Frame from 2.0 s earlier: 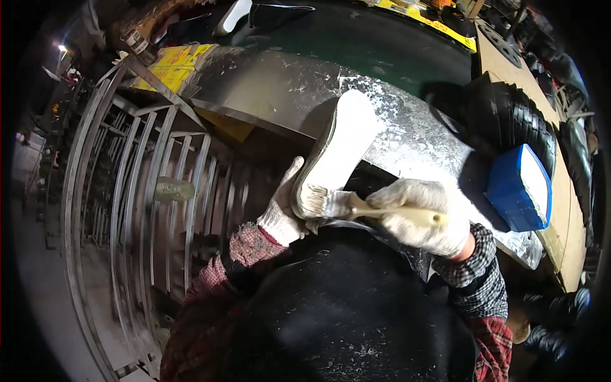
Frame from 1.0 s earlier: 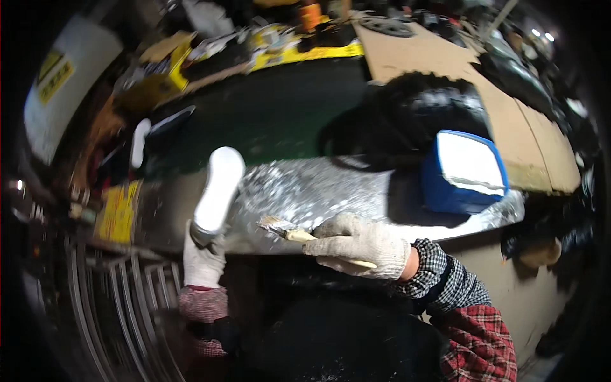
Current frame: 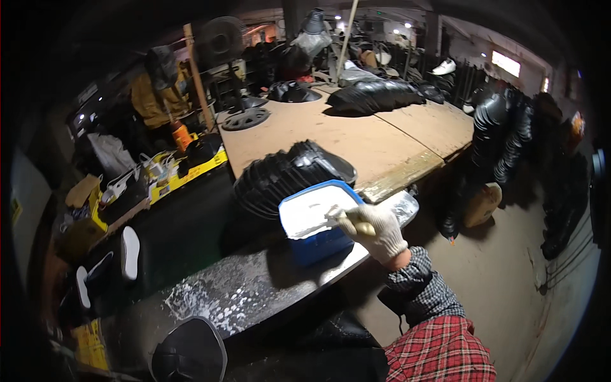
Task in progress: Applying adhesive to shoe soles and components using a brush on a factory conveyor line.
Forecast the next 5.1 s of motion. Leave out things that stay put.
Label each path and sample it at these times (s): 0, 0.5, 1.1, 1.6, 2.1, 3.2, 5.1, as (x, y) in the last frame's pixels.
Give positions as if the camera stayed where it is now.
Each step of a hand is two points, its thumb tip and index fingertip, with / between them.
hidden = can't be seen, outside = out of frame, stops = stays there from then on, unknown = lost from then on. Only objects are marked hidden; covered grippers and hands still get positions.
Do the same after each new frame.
wooden-handled glue brush: (347, 221) (191, 280) (143, 328) (229, 339) (243, 296) (218, 315) (193, 310)
green shoe last with white sole: outside outside outside outside outside outside (228, 347)
black shoe upper: (189, 351) (191, 331) (191, 323) (182, 313) (165, 301) (116, 274) (116, 274)
left hand: (179, 352)/(190, 340) (195, 347)/(196, 345) (200, 340)/(201, 338) (168, 323)/(177, 334) (181, 331)/(172, 316) outside (200, 378)/(218, 365)
right hand: (343, 219)/(350, 217) (200, 290)/(190, 273) (148, 336)/(142, 325) (238, 328)/(235, 326) (254, 293)/(250, 289) (217, 311)/(223, 305) (189, 318)/(186, 316)

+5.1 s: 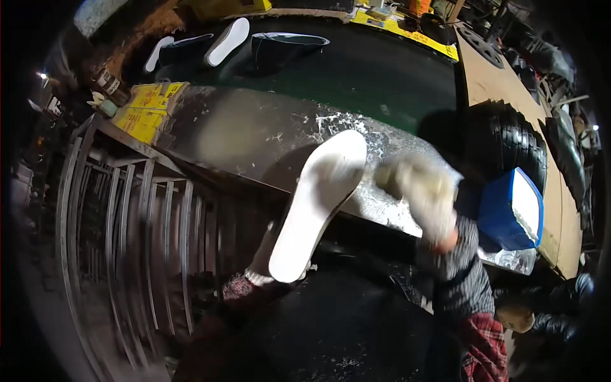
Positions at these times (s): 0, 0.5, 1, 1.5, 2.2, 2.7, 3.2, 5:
wooden-handled glue brush: (406, 179) (349, 268) (406, 177) (413, 188) (527, 262) (543, 247) (405, 168) (465, 236)
green shoe last with white sole: (315, 203) (320, 187) (321, 204) (276, 137) (278, 35) stops
black shoe upper: hidden hidden hidden hidden hidden (337, 197) (322, 194) (372, 175)
left hand: (270, 219)/(306, 223) (277, 208)/(309, 210) (271, 223)/(303, 227) (239, 154)/(266, 166) (465, 111)/(457, 115) (333, 171)/(355, 155) (320, 202)/(331, 194) (364, 194)/(379, 188)
right hand: (390, 181)/(382, 174) (378, 245)/(355, 244) (421, 175)/(411, 169) (418, 221)/(424, 199) (519, 278)/(531, 265) (540, 241)/(538, 240) (421, 190)/(428, 162) (472, 258)/(461, 246)

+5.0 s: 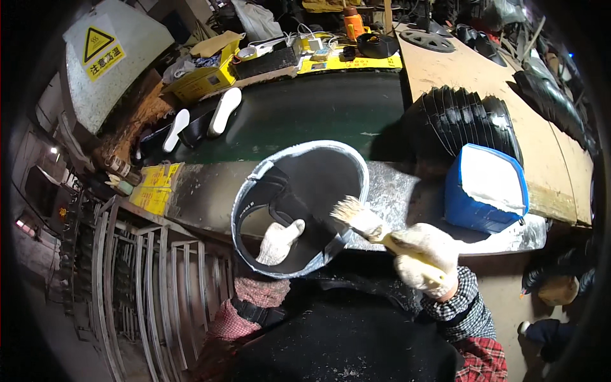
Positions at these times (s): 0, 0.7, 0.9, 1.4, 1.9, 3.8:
wooden-handled glue brush: (384, 236) (400, 229) (427, 244) (428, 250) (422, 248) (403, 200)
black shoe upper: (300, 208) (244, 188) (253, 173) (253, 169) (253, 169) (208, 124)
left hand: (305, 225)/(320, 216) (258, 209)/(268, 202) (279, 190)/(287, 183) (301, 181)/(308, 173) (296, 181)/(302, 173) (222, 153)/(228, 152)
right hand: (396, 256)/(387, 247) (403, 245)/(409, 229) (419, 256)/(429, 237) (420, 262)/(431, 241) (415, 263)/(423, 244) (417, 210)/(420, 200)

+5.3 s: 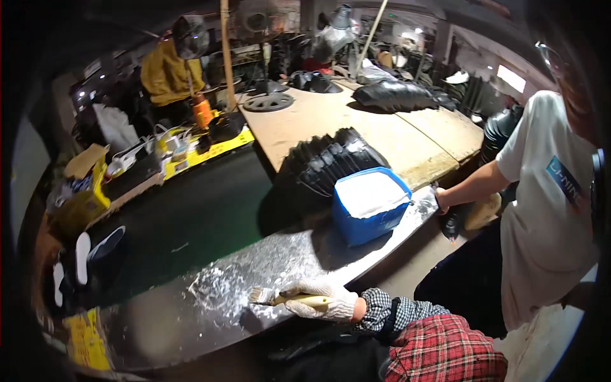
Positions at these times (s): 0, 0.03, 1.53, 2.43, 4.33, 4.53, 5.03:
wooden-handled glue brush: (284, 299) (286, 295) (394, 196) (216, 293) (296, 250) (296, 264) (304, 299)
green shoe last with white sole: hidden hidden (236, 354) (224, 348) (136, 266) stops
left hand: (202, 334)/(205, 326) (197, 332)/(201, 325) (211, 378)/(248, 370) (218, 370)/(240, 354) (137, 258)/(154, 251) (159, 250)/(175, 244) (167, 235)/(147, 234)
right hand: (291, 307)/(285, 294) (293, 305)/(288, 291) (398, 189)/(394, 189) (207, 298)/(213, 294) (313, 249)/(305, 238) (315, 266)/(302, 254) (290, 337)/(289, 314)

